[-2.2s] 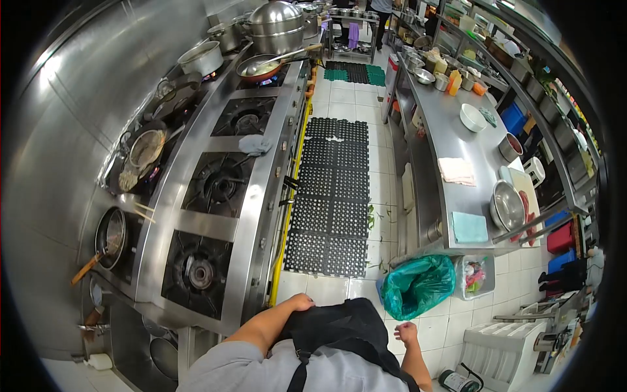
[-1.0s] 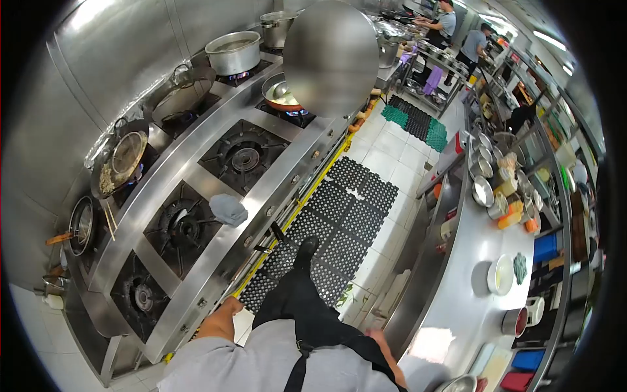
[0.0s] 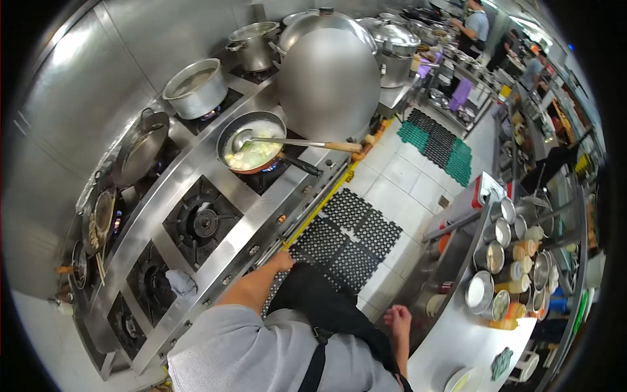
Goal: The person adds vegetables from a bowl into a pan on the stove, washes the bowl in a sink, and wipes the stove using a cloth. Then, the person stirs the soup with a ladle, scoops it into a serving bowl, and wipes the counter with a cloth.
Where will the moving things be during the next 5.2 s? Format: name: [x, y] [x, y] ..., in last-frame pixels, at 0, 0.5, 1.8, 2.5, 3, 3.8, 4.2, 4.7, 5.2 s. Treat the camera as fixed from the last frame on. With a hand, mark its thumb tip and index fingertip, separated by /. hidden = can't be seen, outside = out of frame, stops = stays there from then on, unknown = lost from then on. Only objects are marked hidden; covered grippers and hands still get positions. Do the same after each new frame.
grey cloth: [181, 282] [181, 282] [181, 282] [173, 258] [237, 221] [215, 184] [237, 228] [253, 222] [326, 143]
left hand: [296, 257]/[289, 260] [284, 250]/[284, 255] [332, 348]/[340, 349] [289, 373]/[294, 374] [233, 350]/[241, 350] [250, 356]/[259, 357] [256, 358]/[264, 359] [271, 348]/[278, 351] [284, 320]/[287, 322]
right hand: [394, 304]/[393, 305] [379, 181]/[380, 179] [233, 275]/[229, 275] [163, 235]/[166, 229] [241, 218]/[239, 198] [208, 189]/[214, 173] [228, 249]/[230, 224] [260, 222]/[244, 216] [326, 146]/[319, 133]

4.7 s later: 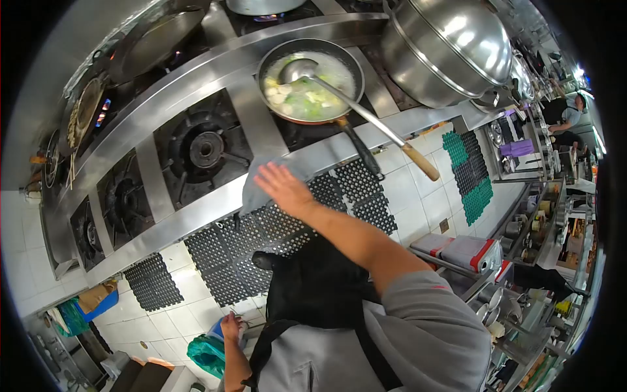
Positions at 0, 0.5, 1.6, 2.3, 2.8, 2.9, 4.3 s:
grey cloth: [266, 181] [393, 128] [276, 171] [150, 135] [98, 183] [98, 185] [159, 131]
left hand: [230, 308]/[235, 311] [256, 295]/[258, 296] [209, 338]/[213, 339] [173, 321]/[177, 322] [204, 352]/[209, 353] [211, 354]/[216, 353] [150, 321]/[154, 321]
right hand: [277, 188]/[260, 173] [392, 133]/[394, 115] [273, 177]/[267, 159] [135, 135]/[137, 129] [88, 200]/[84, 193] [88, 205]/[83, 196] [137, 151]/[133, 137]

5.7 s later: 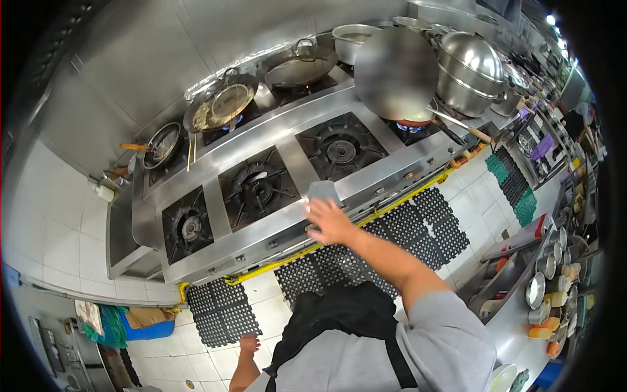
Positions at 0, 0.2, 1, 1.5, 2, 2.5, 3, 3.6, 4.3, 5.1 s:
long steel ladle with wooden handle: [451, 119] [451, 119] [451, 119] [451, 119] [451, 119] [441, 116] [459, 103] [449, 98] [438, 80] [424, 62]
left hand: [255, 330]/[257, 333] [282, 314]/[282, 317] [347, 206]/[337, 191] [397, 195]/[392, 197] [433, 173]/[430, 181] [442, 260]/[441, 264] [455, 280]/[456, 281] [454, 261]/[454, 265] [463, 271]/[463, 273] [427, 282]/[427, 284]
right hand: [314, 233]/[308, 213] [364, 274]/[365, 265] [440, 285]/[442, 282] [474, 207]/[472, 209] [481, 125]/[472, 131] [468, 123]/[463, 124] [487, 119]/[480, 118] [475, 116]/[474, 116] [469, 82]/[467, 78] [443, 43]/[440, 44]

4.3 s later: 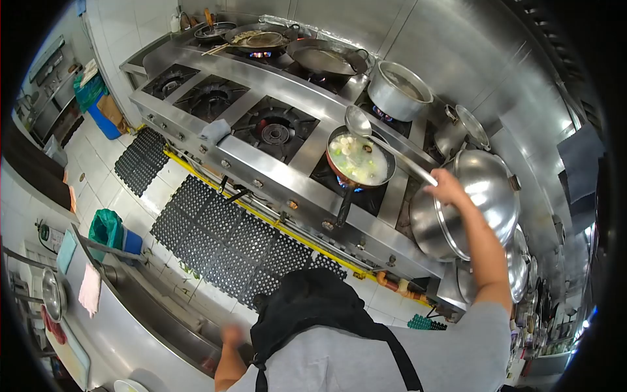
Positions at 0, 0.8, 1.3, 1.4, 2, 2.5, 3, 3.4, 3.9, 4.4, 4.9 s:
long steel ladle with wooden handle: [404, 159] [409, 131] [407, 129] [408, 130] [403, 125] [399, 126] [403, 132] [410, 136] [346, 104] [195, 113] [145, 83]
left hand: [237, 320]/[238, 322] [207, 281]/[208, 284] [200, 256]/[200, 259] [198, 254]/[198, 257] [202, 255]/[202, 259] [204, 256]/[204, 260] [204, 257]/[203, 260] [204, 260]/[204, 264] [202, 263]/[203, 266] [173, 280]/[176, 284] [128, 232]/[131, 234]
right hand: [428, 186]/[432, 182] [441, 122]/[437, 121] [436, 121]/[435, 120] [437, 121]/[435, 120] [433, 117]/[430, 115] [430, 117]/[428, 115] [434, 127]/[433, 125] [445, 135]/[440, 129] [391, 95]/[386, 86] [205, 91]/[200, 86] [150, 72]/[151, 69]

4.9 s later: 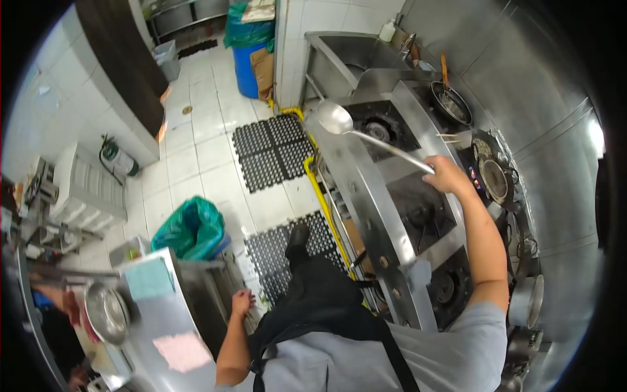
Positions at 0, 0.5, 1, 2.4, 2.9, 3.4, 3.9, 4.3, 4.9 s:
long steel ladle with wooden handle: [387, 147] [375, 50] [338, 40] [371, 32] [372, 31] [370, 43] [371, 44] [373, 46] [355, 40]
left hand: [249, 286]/[251, 289] [225, 223]/[225, 227] [263, 76]/[264, 80] [351, 28]/[348, 29] [343, 20]/[343, 24] [342, 36]/[339, 35] [339, 34]/[337, 33] [342, 41]/[340, 39] [328, 36]/[324, 34]
right hand: [428, 176]/[427, 165] [378, 69]/[382, 70] [332, 51]/[336, 54] [395, 65]/[401, 68] [402, 47]/[401, 48] [403, 46]/[401, 49] [403, 44]/[402, 44] [405, 58]/[400, 54] [402, 46]/[404, 45]

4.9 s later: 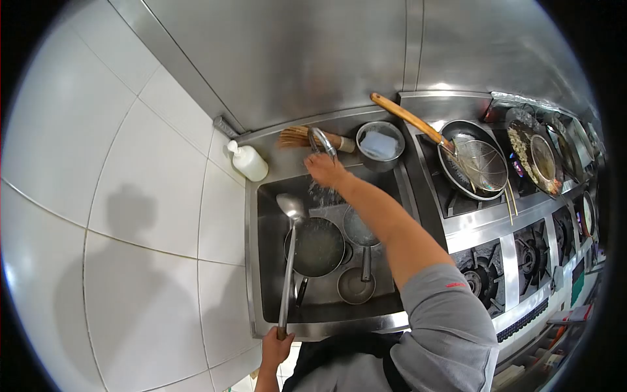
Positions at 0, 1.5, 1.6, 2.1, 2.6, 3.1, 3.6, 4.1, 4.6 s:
long steel ladle with wooden handle: [289, 267] [514, 380] [517, 391] outside [539, 376] [548, 358] hidden hidden hidden
left hand: [294, 331]/[283, 334] outside outside outside [517, 366]/[517, 356] [568, 325]/[568, 318] [588, 282]/[585, 284] [566, 261]/[563, 266] [584, 258]/[580, 265]
right hand: [315, 166]/[309, 158] outside outside outside outside [534, 376]/[533, 379] unknown

